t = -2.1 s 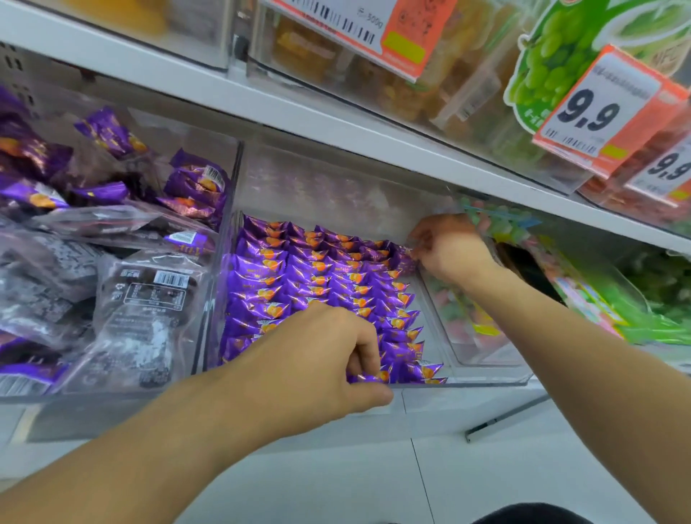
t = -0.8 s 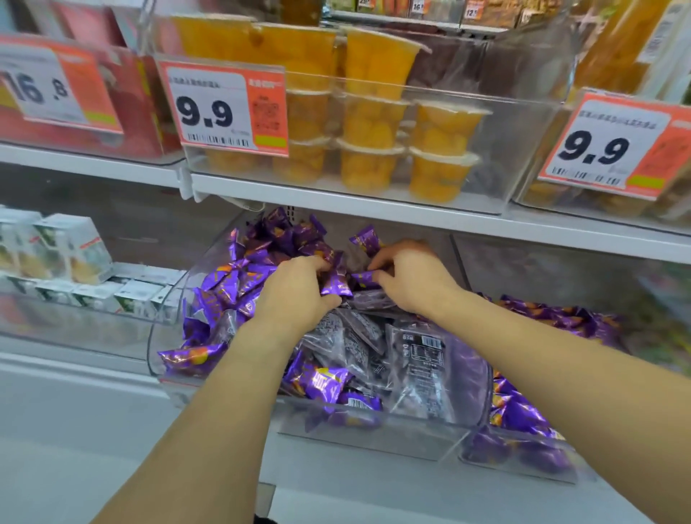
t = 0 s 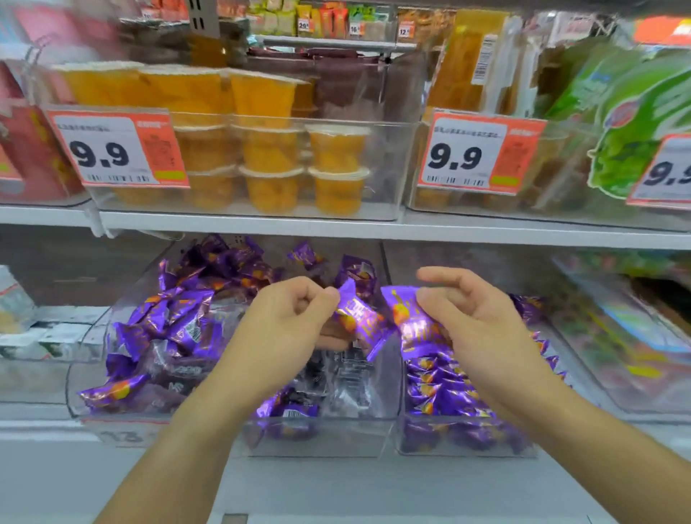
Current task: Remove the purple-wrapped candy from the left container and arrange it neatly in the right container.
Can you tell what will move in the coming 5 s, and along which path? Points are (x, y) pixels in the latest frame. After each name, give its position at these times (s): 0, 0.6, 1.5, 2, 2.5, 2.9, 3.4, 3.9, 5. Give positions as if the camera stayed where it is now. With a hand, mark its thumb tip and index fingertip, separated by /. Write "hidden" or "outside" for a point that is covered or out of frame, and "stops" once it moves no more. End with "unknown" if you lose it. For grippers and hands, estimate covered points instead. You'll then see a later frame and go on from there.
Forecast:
purple-wrapped candy: (362, 320) (511, 368) (536, 342) (562, 308) (540, 317) (534, 317) (530, 323) (530, 320) hidden
purple-wrapped candy: (413, 319) (519, 342) (548, 338) (563, 299) (543, 316) (537, 316) (534, 325) (533, 323) hidden
left hand: (333, 289)/(331, 318) (519, 337)/(492, 346) (532, 322)/(529, 332) (576, 410)/(544, 364) (528, 431)/(514, 421) (531, 426)/(514, 421) (533, 426)/(513, 422) (535, 425)/(514, 419) (325, 298)/(320, 286)
right hand: (420, 296)/(413, 280) (526, 310)/(525, 314) (561, 365)/(542, 333) (568, 332)/(558, 299) (554, 331)/(550, 313) (547, 333)/(530, 307) (547, 344)/(543, 317) (544, 331)/(544, 319) (346, 322)/(346, 300)

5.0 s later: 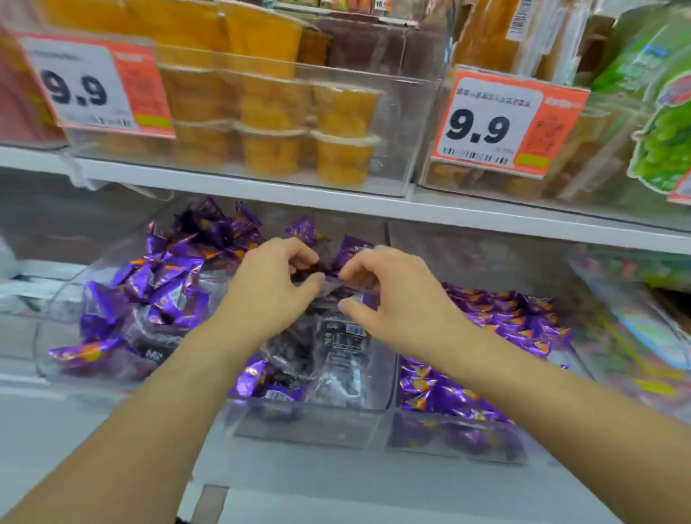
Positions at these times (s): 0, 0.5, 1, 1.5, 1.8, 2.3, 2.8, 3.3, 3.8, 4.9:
purple-wrapped candy: hidden (341, 284) (329, 271) (362, 281) (455, 330) (532, 360) (538, 373) (525, 353) (522, 353) (577, 329)
purple-wrapped candy: (349, 257) (360, 260) (355, 259) (405, 281) (518, 304) (568, 337) (595, 351) (587, 338) (539, 360) (585, 327)
left hand: (322, 277)/(318, 264) (333, 291)/(331, 277) (321, 278)/(317, 278) (362, 273)/(354, 275) (447, 330)/(445, 316) (546, 365)/(521, 323) (546, 374)/(565, 346) (534, 341)/(535, 347) (527, 321)/(563, 345) (566, 448)/(554, 421)
right hand: (342, 304)/(344, 281) (349, 300)/(343, 261) (342, 272)/(340, 265) (383, 284)/(384, 268) (508, 311)/(487, 292) (576, 313)/(570, 335) (607, 316)/(607, 341) (620, 336)/(601, 331) (587, 357)/(563, 347) (587, 347)/(585, 314)

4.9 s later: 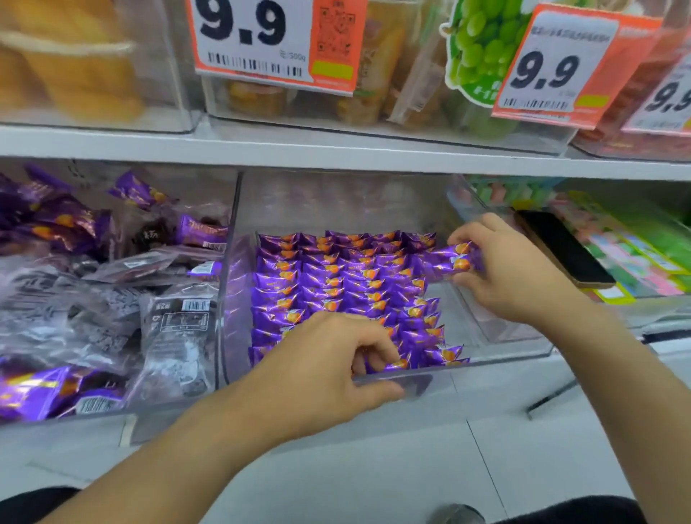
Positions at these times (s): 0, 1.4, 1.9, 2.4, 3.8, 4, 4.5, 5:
purple-wrapped candy: (445, 263) (432, 276) (435, 279) (432, 283) hidden hidden hidden hidden
purple-wrapped candy: (453, 258) (436, 275) (439, 281) (435, 287) hidden hidden hidden hidden
purple-wrapped candy: (202, 232) (202, 232) (202, 232) (202, 232) (202, 232) (202, 232) (184, 227) (77, 235)
left hand: (407, 390)/(400, 364) (392, 373)/(363, 370) (394, 373)/(364, 371) (395, 374)/(362, 371) (379, 372)/(360, 367) (293, 321)/(282, 331) (123, 284)/(134, 261) (66, 224)/(43, 236)
right hand: (451, 279)/(449, 246) (441, 284)/(438, 272) (446, 290)/(450, 287) (446, 300)/(443, 296) (426, 255)/(425, 254) (325, 283)/(331, 276) (181, 235)/(169, 208) (80, 232)/(87, 218)

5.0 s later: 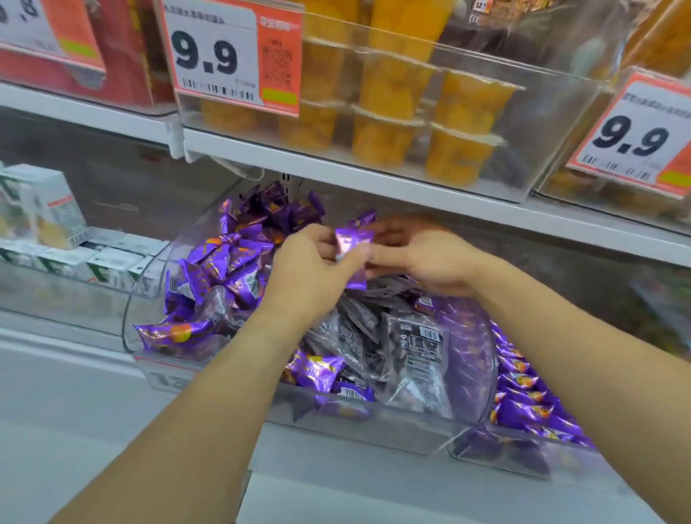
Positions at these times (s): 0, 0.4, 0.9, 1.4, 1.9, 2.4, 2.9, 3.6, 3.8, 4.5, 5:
purple-wrapped candy: (352, 255) (322, 264) (319, 256) (431, 300) (602, 316) (612, 351) (599, 382) (635, 384) (644, 389) outside (646, 393)
purple-wrapped candy: (364, 219) (365, 224) (366, 230) (491, 326) (631, 354) (681, 384) (688, 402) (685, 394) (659, 393) outside (651, 394)
left hand: (369, 248)/(348, 252) (337, 245)/(307, 270) (316, 234)/(320, 260) (428, 312)/(440, 288) (605, 358)/(612, 272) (623, 374)/(593, 319) (615, 383)/(586, 350) (654, 380)/(650, 389) (655, 354)/(659, 390) (636, 483)/(620, 460) (631, 474)/(611, 459)
right hand: (362, 253)/(359, 243) (356, 239)/(362, 225) (374, 228)/(372, 229) (511, 304)/(501, 302) (683, 337)/(632, 327) outside/(687, 364) outside/(680, 363) outside outside/(686, 396) outside (657, 405)/(639, 378)

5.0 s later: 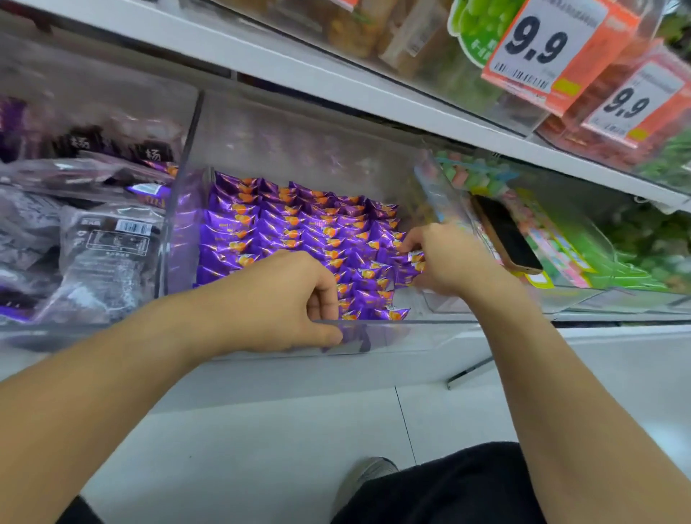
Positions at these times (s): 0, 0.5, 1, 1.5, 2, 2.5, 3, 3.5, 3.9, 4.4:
purple-wrapped candy: (149, 191) (149, 191) (149, 191) (149, 191) (149, 194) (150, 196) outside outside (45, 210) (323, 244)
purple-wrapped candy: hidden hidden hidden hidden hidden hidden outside outside outside (264, 227)
left hand: (344, 336)/(329, 327) (347, 333)/(329, 327) (347, 335)/(332, 329) (347, 311)/(337, 314) (97, 192)/(84, 209) outside outside outside outside (282, 206)/(279, 194)
right hand: (411, 273)/(403, 252) (411, 286)/(404, 268) (401, 281)/(404, 274) (405, 273)/(408, 258) (175, 252)/(173, 250) (162, 210)/(162, 185) outside outside (53, 144)/(43, 160) (306, 204)/(302, 185)

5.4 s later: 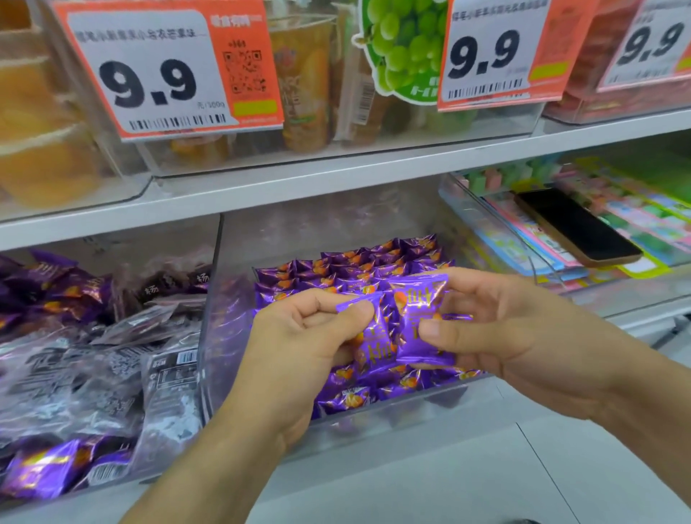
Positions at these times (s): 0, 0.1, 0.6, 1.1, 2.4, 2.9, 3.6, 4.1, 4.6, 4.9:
purple-wrapped candy: (421, 320) (418, 317) (427, 318) (387, 327) (485, 316) (471, 319) (461, 320) stops
purple-wrapped candy: (370, 333) (370, 333) (363, 327) (370, 333) (477, 323) (466, 327) (455, 325) stops
left hand: (370, 311)/(368, 319) (373, 310)/(371, 319) (364, 307)/(376, 307) (363, 301)/(393, 308) (403, 409)/(395, 402) (404, 405)/(397, 404) (405, 401)/(396, 406) (404, 399)/(397, 403) stops
right hand: (409, 345)/(393, 299) (423, 339)/(403, 296) (427, 352)/(406, 304) (405, 372)/(407, 325) (488, 338)/(467, 303) (476, 350)/(458, 313) (498, 358)/(481, 333) (496, 350)/(483, 333) (491, 346)/(489, 338) (491, 344)/(492, 337)

